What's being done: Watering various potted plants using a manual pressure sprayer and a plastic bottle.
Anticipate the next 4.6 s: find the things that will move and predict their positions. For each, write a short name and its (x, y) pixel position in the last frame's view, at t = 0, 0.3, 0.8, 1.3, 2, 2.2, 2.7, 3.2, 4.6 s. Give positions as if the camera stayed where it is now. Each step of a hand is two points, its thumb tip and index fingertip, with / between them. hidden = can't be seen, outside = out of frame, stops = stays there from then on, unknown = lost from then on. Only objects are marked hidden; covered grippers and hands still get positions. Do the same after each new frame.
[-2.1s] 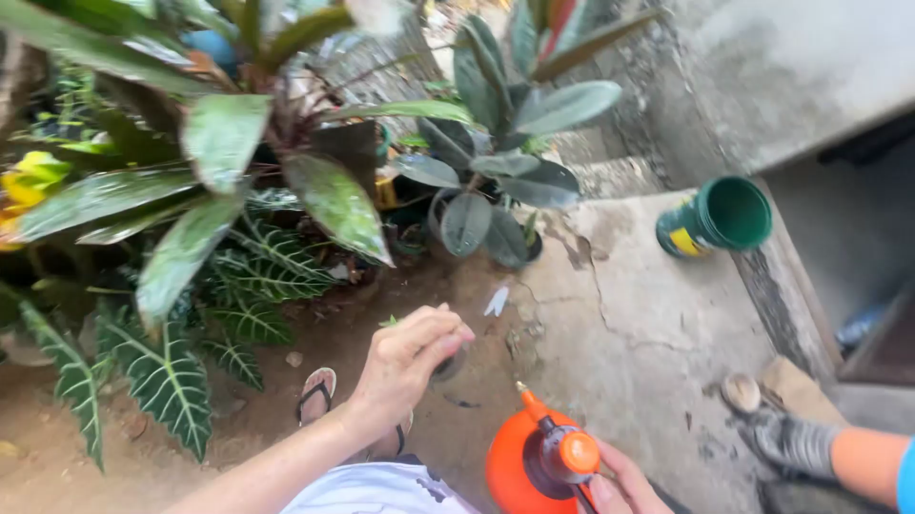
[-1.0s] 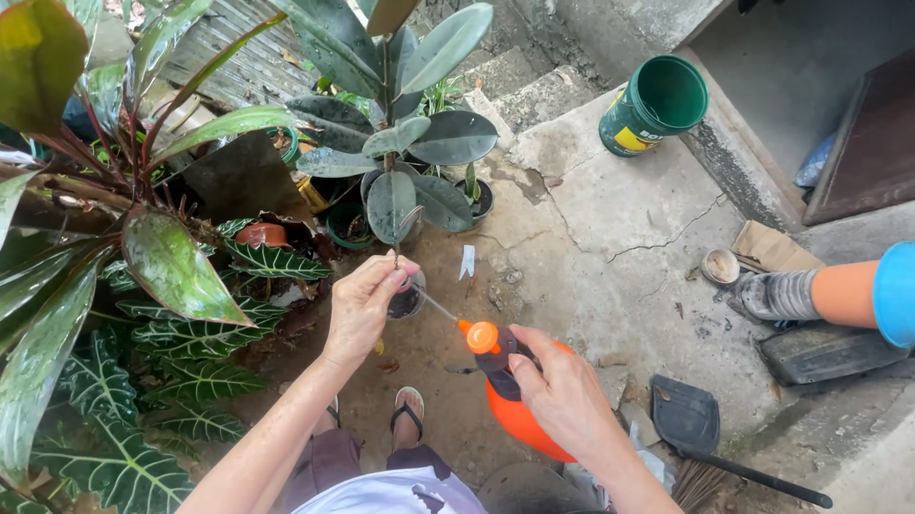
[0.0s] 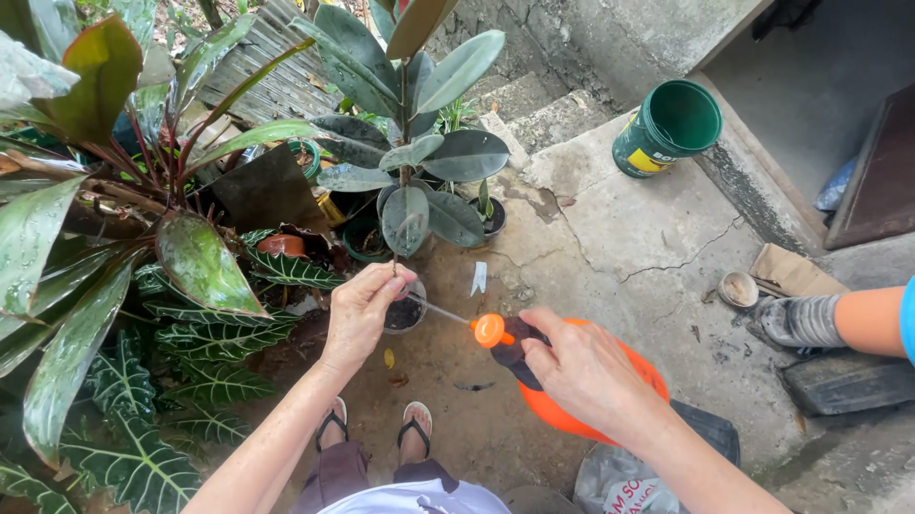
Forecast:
orange pressure sprayer: (565, 374) (543, 374) (531, 366) (533, 375) (523, 374) (519, 370) (521, 361) (526, 359) (509, 378)
clear plastic bottle planter with wire hook: (400, 304) (397, 296) (390, 306) (396, 299) (372, 309) (370, 300) (371, 308) (380, 310) (378, 288)
left hand: (401, 281)/(408, 277) (391, 275)/(400, 270) (378, 284)/(387, 277) (389, 277)/(395, 270) (348, 282)/(345, 282) (347, 281)/(344, 283) (357, 279)/(349, 293) (354, 284)/(344, 300) (365, 238)/(378, 244)
right hand: (530, 345)/(522, 320) (510, 340)/(498, 324) (476, 343)/(471, 322) (497, 331)/(487, 312) (487, 341)/(484, 316) (482, 335)/(481, 308) (482, 331)/(481, 311) (480, 326)/(481, 311) (474, 328)/(470, 308)

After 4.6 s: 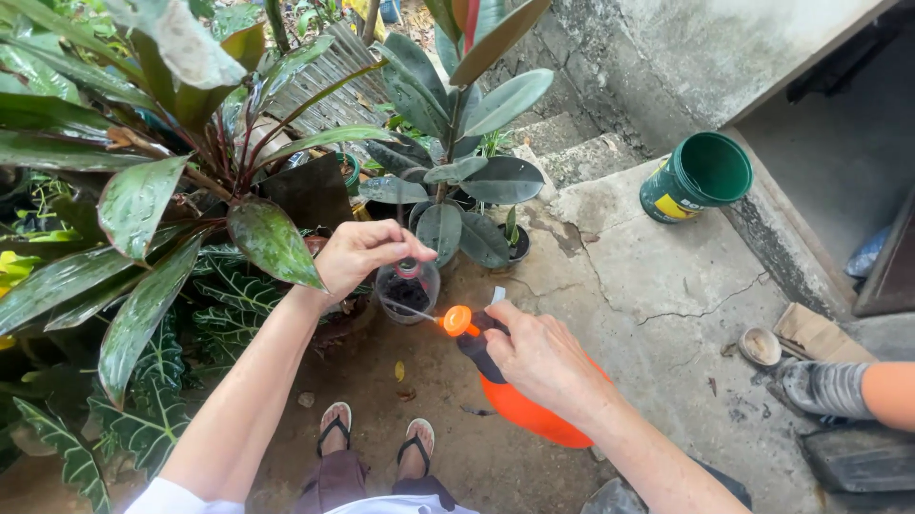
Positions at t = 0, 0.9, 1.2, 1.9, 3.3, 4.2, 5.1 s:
orange pressure sprayer: (522, 385) (515, 375) (522, 367) (512, 360) (528, 356) (523, 407) (511, 422)
clear plastic bottle planter with wire hook: (407, 288) (411, 289) (408, 286) (403, 285) (401, 274) (411, 268) (399, 278)
left hand: (402, 242)/(412, 249) (433, 252)/(438, 261) (431, 241)/(435, 243) (412, 233)/(404, 236) (401, 213)/(387, 222) (394, 209)/(376, 225) (370, 217)/(358, 226)
right hand: (494, 334)/(490, 317) (498, 322)/(493, 305) (502, 313)/(500, 296) (492, 299)/(491, 284) (522, 300)/(518, 282) (559, 386)/(553, 364) (544, 417)/(539, 389)

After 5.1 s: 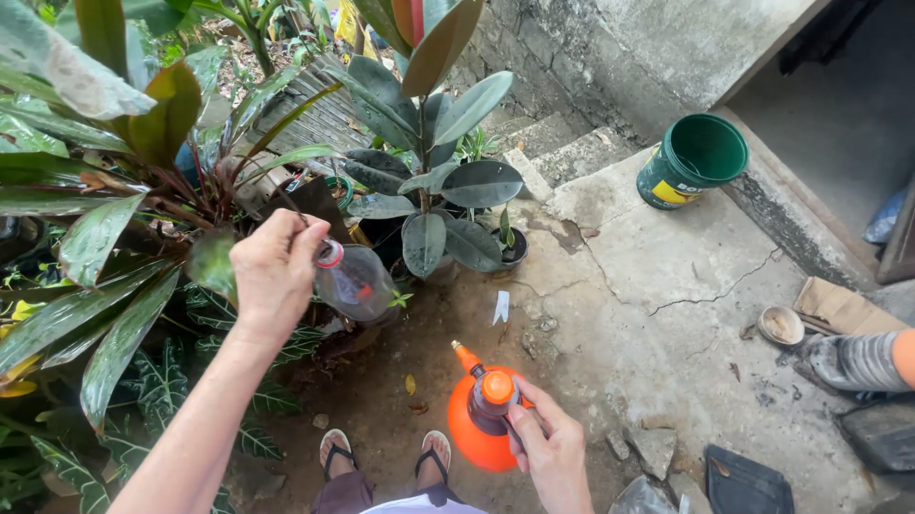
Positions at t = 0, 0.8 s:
orange pressure sprayer: (488, 417) (494, 444)
left hand: (318, 225)/(309, 235) (295, 218)/(292, 230)
right hand: (519, 409)/(516, 382) (527, 455)/(523, 419)

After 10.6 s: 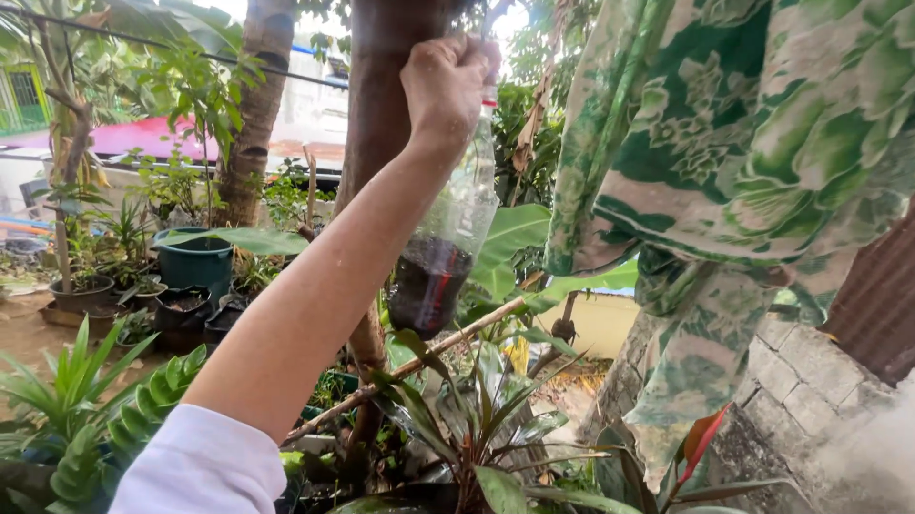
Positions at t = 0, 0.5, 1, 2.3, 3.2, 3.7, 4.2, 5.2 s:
clear plastic bottle planter with wire hook: (443, 221) (433, 262) (433, 262) hidden hidden hidden hidden hidden
left hand: (489, 51)/(492, 50) (407, 204)/(408, 198) outside outside outside outside outside outside

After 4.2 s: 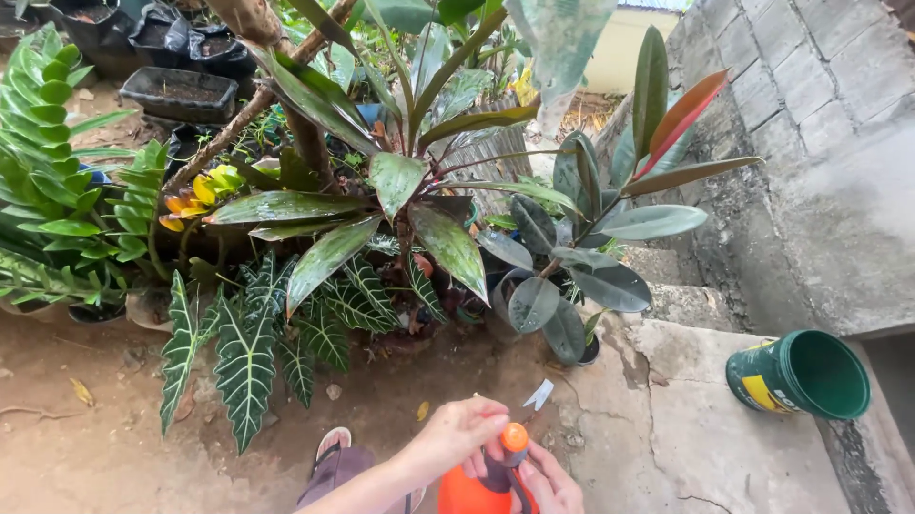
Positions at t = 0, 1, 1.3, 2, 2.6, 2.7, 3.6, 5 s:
orange pressure sprayer: (483, 478) (478, 481) (480, 496) (475, 504) (481, 503) (482, 499) (487, 488) (479, 475)
left hand: (499, 423)/(506, 419) (395, 393)/(403, 390) (412, 420)/(421, 417) (435, 437)/(440, 432) (453, 373)/(446, 380) (455, 371)/(444, 377) (446, 359)/(437, 359) (429, 299)/(432, 293)
right hand: (528, 467)/(523, 440) (518, 475)/(517, 443) (510, 480)/(512, 456) (496, 476)/(496, 458) (500, 469)/(502, 450) (503, 468)/(504, 449) (518, 476)/(519, 444) (509, 474)/(506, 443)

